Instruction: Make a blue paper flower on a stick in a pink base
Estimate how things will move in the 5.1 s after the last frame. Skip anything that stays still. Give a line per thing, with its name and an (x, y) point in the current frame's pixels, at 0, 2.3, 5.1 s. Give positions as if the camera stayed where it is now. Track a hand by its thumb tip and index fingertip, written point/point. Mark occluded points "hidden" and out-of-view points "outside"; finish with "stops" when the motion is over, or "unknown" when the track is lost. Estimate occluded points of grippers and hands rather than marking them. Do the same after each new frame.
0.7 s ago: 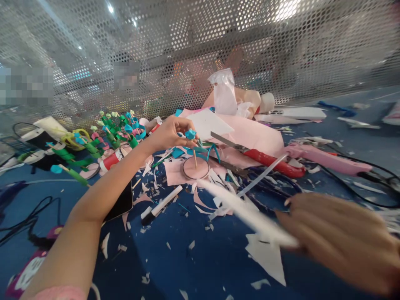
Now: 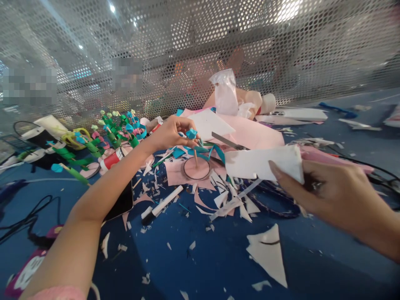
white foam sheet strip: (264, 163) (249, 186) (245, 164)
right hand: (274, 168)/(300, 192) (270, 196)/(292, 212) (268, 172)/(291, 186)

